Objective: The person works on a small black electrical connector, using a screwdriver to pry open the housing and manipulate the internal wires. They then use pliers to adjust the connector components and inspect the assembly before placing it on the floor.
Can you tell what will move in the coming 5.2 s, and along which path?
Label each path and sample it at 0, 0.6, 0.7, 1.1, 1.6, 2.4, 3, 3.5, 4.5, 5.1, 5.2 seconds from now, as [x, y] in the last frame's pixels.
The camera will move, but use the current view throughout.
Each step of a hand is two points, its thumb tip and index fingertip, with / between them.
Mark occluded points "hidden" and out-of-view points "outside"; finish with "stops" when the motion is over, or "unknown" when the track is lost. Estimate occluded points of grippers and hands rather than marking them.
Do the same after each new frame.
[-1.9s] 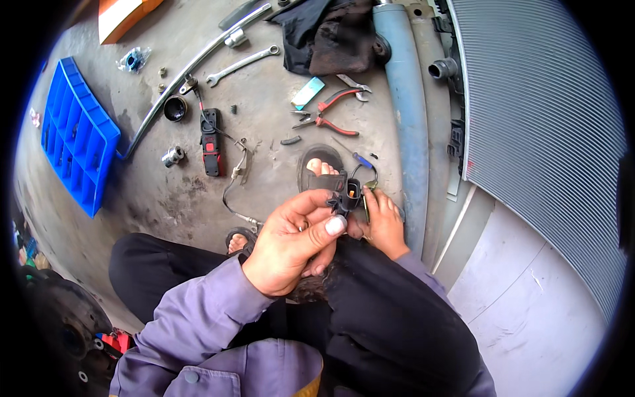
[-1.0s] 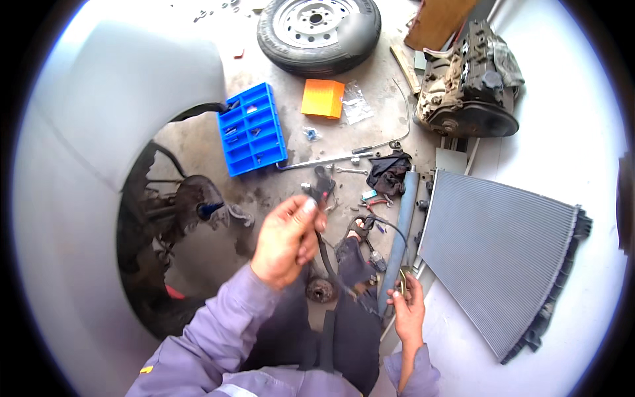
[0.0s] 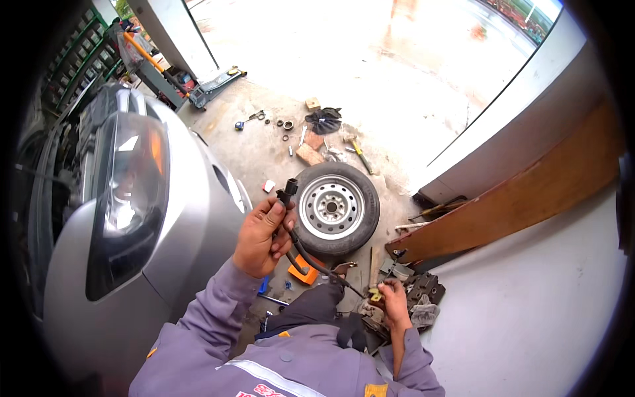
black electrical connector with cable: [288, 193] [283, 68] [281, 61] outside [194, 17] [128, 60] [99, 99] [76, 124] [54, 145] [53, 162] [50, 173]
left hand: [276, 198]/[288, 200] [293, 44]/[300, 43] [291, 38]/[298, 38] outside [196, 14]/[195, 19] [125, 48]/[125, 51] [99, 97]/[100, 100] [76, 123]/[77, 125] [54, 144]/[54, 145] [46, 155]/[46, 158] [44, 163]/[44, 166]
right hand: [382, 281]/[383, 278] [378, 105]/[378, 104] [375, 94]/[374, 94] [332, 36]/[331, 39] [261, 21]/[261, 23] [130, 75]/[130, 78] [147, 93]/[148, 92] [101, 120]/[102, 121] [85, 127]/[87, 128] [60, 167]/[59, 168] [55, 175]/[55, 176]

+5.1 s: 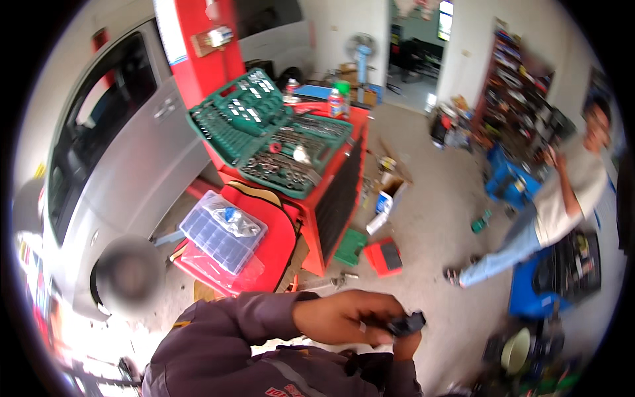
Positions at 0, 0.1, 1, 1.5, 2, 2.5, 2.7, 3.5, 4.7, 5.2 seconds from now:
black electrical connector with cable: [407, 324] [358, 265] [268, 193] [248, 150] [240, 116] [253, 109] [263, 131] [268, 129] hidden [272, 121]
clear-handled test probe with green wire: hidden hidden hidden hidden hidden hidden hidden hidden [367, 151] [375, 88]
left hand: [378, 346]/[397, 325] [362, 279]/[364, 260] [284, 172]/[276, 173] [262, 145]/[255, 147] [241, 135]/[239, 130] [243, 123]/[238, 126] [252, 141]/[247, 134] [272, 131]/[265, 127] [276, 135]/[267, 134] [279, 120]/[271, 121]
right hand: [396, 321]/[410, 313] [417, 275]/[421, 269] [308, 146]/[301, 136] [312, 160]/[297, 152] [299, 148]/[293, 142] [300, 149]/[299, 147] [313, 154]/[308, 147] [379, 142]/[380, 142] [364, 138]/[360, 136] [365, 73]/[358, 74]

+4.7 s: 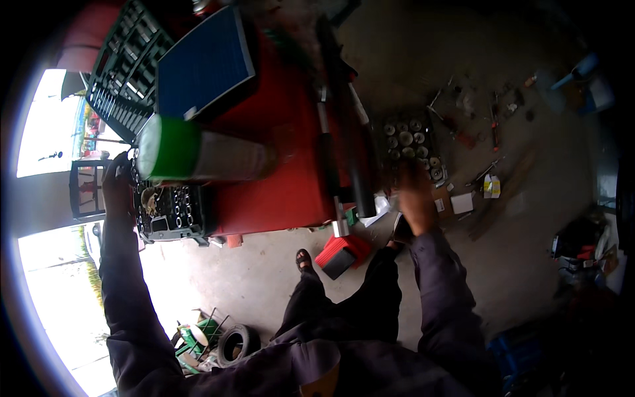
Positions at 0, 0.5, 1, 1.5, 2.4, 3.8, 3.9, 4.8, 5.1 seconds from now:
black electrical connector with cable: hidden [115, 149] [108, 143] [110, 138] [110, 178] [107, 195] [108, 194] stops
red-handled plier-like clip with needle tip: hidden hidden [191, 245] [174, 239] [85, 203] [86, 219] [87, 217] [87, 209] [87, 209]
clear-handled test probe with green wire: [391, 194] [143, 318] [190, 141] [158, 153] stops
left hand: [127, 163]/[126, 151] [116, 156]/[120, 142] [107, 156]/[117, 141] [111, 150]/[120, 140] [109, 187]/[112, 169] [116, 196]/[104, 188] [116, 195]/[105, 187] [116, 192]/[106, 183] [116, 192]/[106, 182]
right hand: [404, 174]/[405, 162] [107, 278]/[102, 236] [176, 116]/[177, 118] [152, 158]/[159, 147] [85, 202]/[82, 192] [96, 215]/[85, 209] [98, 212]/[87, 205] [95, 203]/[87, 199] [96, 203]/[88, 199]

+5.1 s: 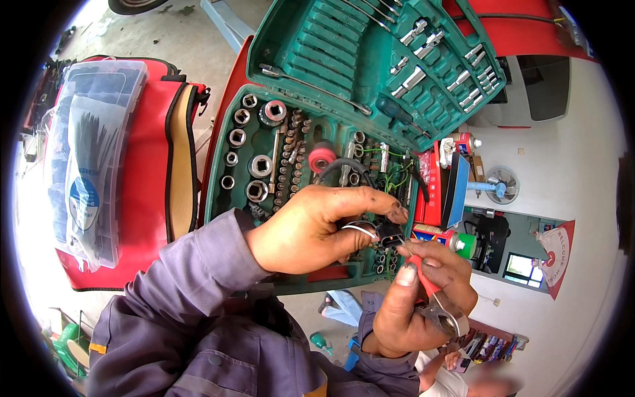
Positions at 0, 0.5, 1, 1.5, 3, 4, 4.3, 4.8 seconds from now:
black electrical connector with cable: [390, 234] [388, 242] [385, 233] [411, 195] [388, 219] [390, 215] [391, 225] [396, 224]
red-handled plier-like clip with needle tip: [431, 290] [457, 272] [461, 257] [467, 207] [449, 303] [441, 333] [454, 311] [423, 289]
left hand: [364, 233]/[396, 217] [365, 242]/[391, 224] [372, 242]/[389, 220] [393, 195]/[387, 181] [375, 215]/[375, 202] [381, 237]/[409, 204] [382, 248]/[410, 221] [385, 244]/[405, 217]
right hand: [399, 268]/[428, 264] [418, 259]/[441, 251] [426, 247]/[442, 234] [433, 194]/[448, 181] [412, 285]/[439, 268] [412, 329]/[463, 283] [417, 313]/[459, 286] [385, 275]/[413, 258]

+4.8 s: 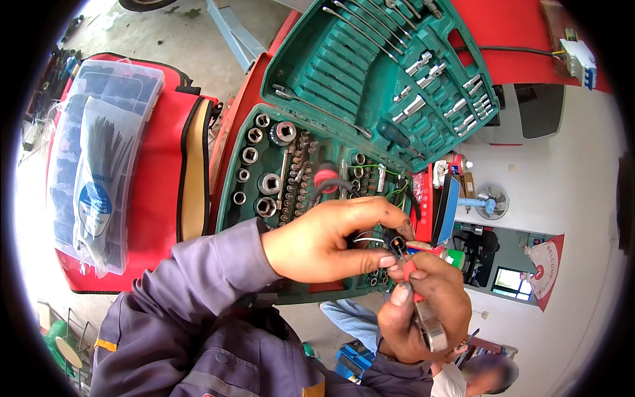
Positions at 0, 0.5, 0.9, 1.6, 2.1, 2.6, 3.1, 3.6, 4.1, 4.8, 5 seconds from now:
black electrical connector with cable: [395, 243] [389, 234] [389, 240] [388, 241] [385, 233] [391, 240] [393, 237] [388, 233] [380, 229] stops
red-handled plier-like clip with needle tip: [419, 298] [416, 312] [407, 306] [413, 307] [429, 313] [413, 308] [421, 291] [410, 299] [450, 296] [408, 290] [406, 290]
left hand: [386, 260]/[403, 238] [387, 257]/[399, 230] [386, 260]/[399, 232] [384, 263]/[397, 231] [383, 257]/[401, 230] [385, 255]/[401, 233] [386, 255]/[402, 229] [383, 255]/[396, 225] stops
right hand: [387, 286]/[411, 273] [391, 310]/[422, 286] [385, 290]/[412, 272] [380, 294]/[409, 271] [400, 310]/[425, 285] [381, 295]/[412, 272] [390, 280]/[412, 266] [384, 282]/[410, 261] [420, 294]/[453, 272] [380, 277]/[406, 261] [377, 277]/[404, 258]

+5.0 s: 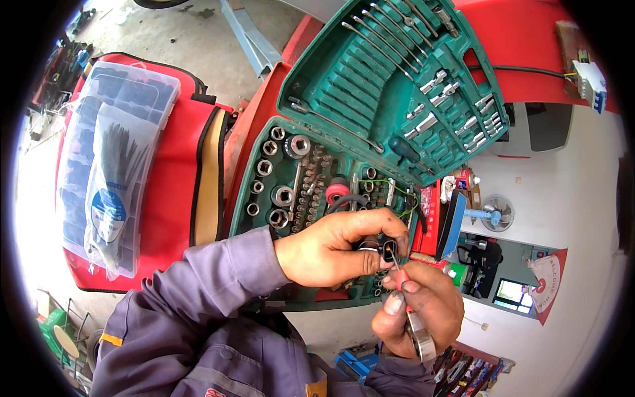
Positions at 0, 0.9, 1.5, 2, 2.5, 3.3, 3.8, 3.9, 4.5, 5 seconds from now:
black electrical connector with cable: [388, 250] [385, 253] [381, 253] [380, 259] [383, 258] [378, 264] [371, 259] [371, 259] [370, 264] [366, 260]
red-handled plier-like clip with needle tip: [410, 308] [410, 315] [424, 324] [403, 329] [405, 314] [425, 304] [402, 308] [403, 307] [412, 306] [416, 295]
left hand: [389, 269]/[402, 249] [389, 268]/[397, 258] [384, 269]/[405, 261] [388, 282]/[405, 277] [379, 285]/[407, 271] [380, 277]/[390, 274] [380, 277]/[385, 272] [381, 277]/[384, 272] [380, 279]/[380, 275] [370, 271]/[372, 268]
right hand: [384, 294]/[410, 279] [388, 303]/[412, 289] [392, 322]/[419, 302] [379, 314]/[400, 297] [380, 298]/[402, 284] [394, 296]/[417, 280] [373, 298]/[396, 277] [375, 296]/[398, 280] [383, 300]/[403, 280] [393, 283]/[405, 269]

